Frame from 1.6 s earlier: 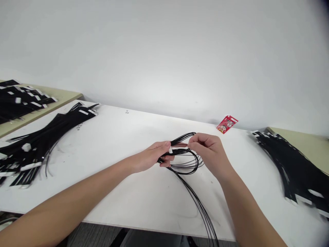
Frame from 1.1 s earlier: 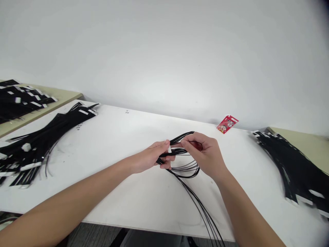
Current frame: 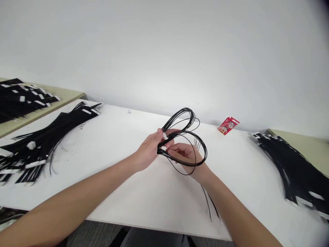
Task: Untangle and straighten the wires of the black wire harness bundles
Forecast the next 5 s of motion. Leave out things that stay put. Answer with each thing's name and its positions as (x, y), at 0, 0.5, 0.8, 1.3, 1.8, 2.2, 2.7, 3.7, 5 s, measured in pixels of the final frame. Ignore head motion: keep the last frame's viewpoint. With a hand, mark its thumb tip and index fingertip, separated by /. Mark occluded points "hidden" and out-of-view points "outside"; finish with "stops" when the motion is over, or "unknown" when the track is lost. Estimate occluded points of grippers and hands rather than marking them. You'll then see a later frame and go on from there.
black wire harness with white connectors: (181, 134) (183, 136) (182, 136) (183, 138) (184, 141) (183, 146) (183, 155) (182, 157) (181, 137)
left hand: (163, 127)/(180, 133) (165, 129)/(178, 138) (164, 128)/(176, 138) (165, 128)/(178, 137) (167, 130)/(179, 140) (171, 133)/(183, 142) (174, 139)/(167, 165) (174, 139)/(166, 164) (165, 128)/(182, 134)
right hand: (168, 152)/(166, 154) (173, 152)/(168, 151) (175, 151)/(170, 152) (219, 127)/(214, 129) (240, 133)/(219, 113) (231, 124)/(222, 118) (193, 144)/(187, 144) (187, 145)/(183, 149) (170, 153)/(170, 156)

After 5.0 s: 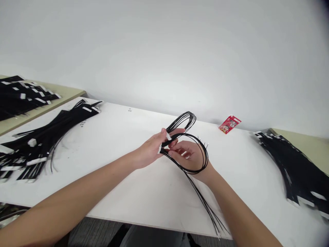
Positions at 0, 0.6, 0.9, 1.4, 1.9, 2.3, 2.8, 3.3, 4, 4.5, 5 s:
black wire harness with white connectors: (182, 136) (181, 135) (181, 136) (182, 136) (184, 143) (184, 152) (184, 153) (183, 154) (182, 154) (179, 134) (179, 134)
left hand: (166, 126)/(183, 132) (167, 127)/(181, 135) (166, 126)/(181, 133) (165, 126)/(179, 132) (170, 130)/(181, 141) (173, 132)/(185, 146) (175, 135)/(188, 146) (175, 139)/(187, 150) (176, 137)/(178, 149) (164, 125)/(174, 132) (163, 126)/(171, 137)
right hand: (171, 152)/(171, 155) (171, 151)/(169, 154) (171, 151)/(170, 154) (183, 143)/(183, 143) (220, 120)/(215, 122) (203, 136)/(204, 139) (196, 145)/(198, 151) (192, 144)/(192, 149) (182, 139)/(181, 141) (174, 146)/(174, 149) (167, 149)/(162, 152)

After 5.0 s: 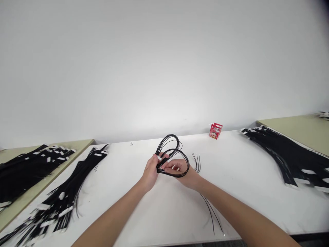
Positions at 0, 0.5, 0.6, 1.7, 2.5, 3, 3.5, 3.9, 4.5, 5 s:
black wire harness with white connectors: (171, 154) (176, 158) (176, 159) (179, 159) (175, 157) (170, 152) (171, 152) (175, 157) (180, 170) (180, 171)
left hand: (156, 153)/(166, 158) (158, 158)/(170, 164) (159, 158)/(171, 165) (160, 157)/(172, 166) (157, 152)/(169, 161) (155, 150)/(164, 156) (157, 150)/(167, 155) (163, 152)/(174, 160) (168, 160)/(182, 159) (167, 161)/(183, 161)
right hand: (165, 169)/(163, 172) (167, 175)/(165, 178) (167, 175)/(168, 180) (169, 176)/(170, 183) (174, 165)/(179, 167) (188, 157)/(187, 161) (194, 140)/(192, 139) (195, 137)/(193, 133) (182, 154)/(180, 156) (180, 156)/(177, 159)

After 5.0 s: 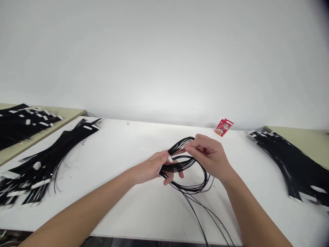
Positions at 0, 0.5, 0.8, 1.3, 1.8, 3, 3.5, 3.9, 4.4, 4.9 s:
black wire harness with white connectors: (183, 165) (183, 164) (179, 145) (177, 141) (177, 143) (179, 159) (179, 158) (180, 156) (179, 153) (178, 153)
left hand: (170, 150)/(187, 154) (170, 148)/(183, 171) (159, 137)/(175, 138) (159, 137)/(174, 143) (159, 136)/(174, 139) (171, 149)/(175, 168) (172, 151)/(175, 167) (172, 152)/(175, 165) (171, 152)/(181, 145) (170, 150)/(180, 144)
right hand: (187, 148)/(183, 150) (185, 149)/(181, 149) (193, 137)/(194, 136) (169, 160)/(172, 164) (199, 135)/(197, 143) (185, 152)/(181, 156) (183, 153)/(183, 160) (182, 152)/(179, 158) (182, 152)/(186, 159) (178, 151)/(177, 160)

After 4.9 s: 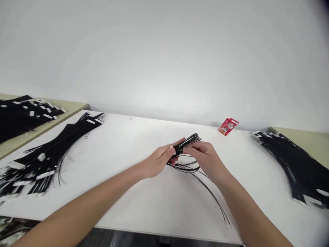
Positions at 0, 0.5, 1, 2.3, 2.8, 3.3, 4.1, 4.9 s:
black wire harness with white connectors: (182, 150) (183, 151) (184, 146) (185, 145) (186, 146) (184, 144) (185, 141) (183, 141)
left hand: (175, 147)/(184, 141) (175, 144)/(182, 155) (168, 136)/(181, 137) (166, 138)/(181, 145) (167, 141)/(179, 157) (163, 136)/(181, 143) (165, 135)/(179, 147) (163, 136)/(176, 146)
right hand: (183, 148)/(182, 157) (186, 145)/(184, 147) (188, 149)/(190, 155) (170, 160)/(169, 162) (170, 161)/(172, 166) (173, 155)/(172, 159) (173, 157)/(174, 163) (175, 156)/(171, 156)

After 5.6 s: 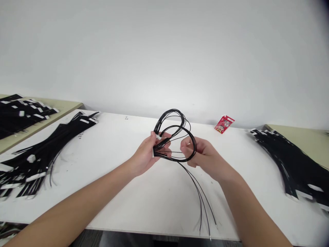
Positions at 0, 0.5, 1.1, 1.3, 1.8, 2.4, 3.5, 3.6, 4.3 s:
black wire harness with white connectors: (174, 134) (176, 141) (179, 140) (181, 143) (182, 154) (180, 157) stops
left hand: (155, 130)/(168, 137) (159, 131)/(171, 139) (164, 135)/(174, 143) (166, 139)/(176, 146) (168, 141)/(176, 159) (169, 145)/(173, 164) (171, 143)/(174, 161) stops
right hand: (181, 148)/(185, 155) (210, 135)/(198, 128) (223, 119)/(217, 116) (228, 122)/(226, 113) (192, 144)/(183, 144) (185, 146)/(175, 148) (183, 147)/(179, 153) (183, 147)/(179, 154) (180, 147)/(176, 153)

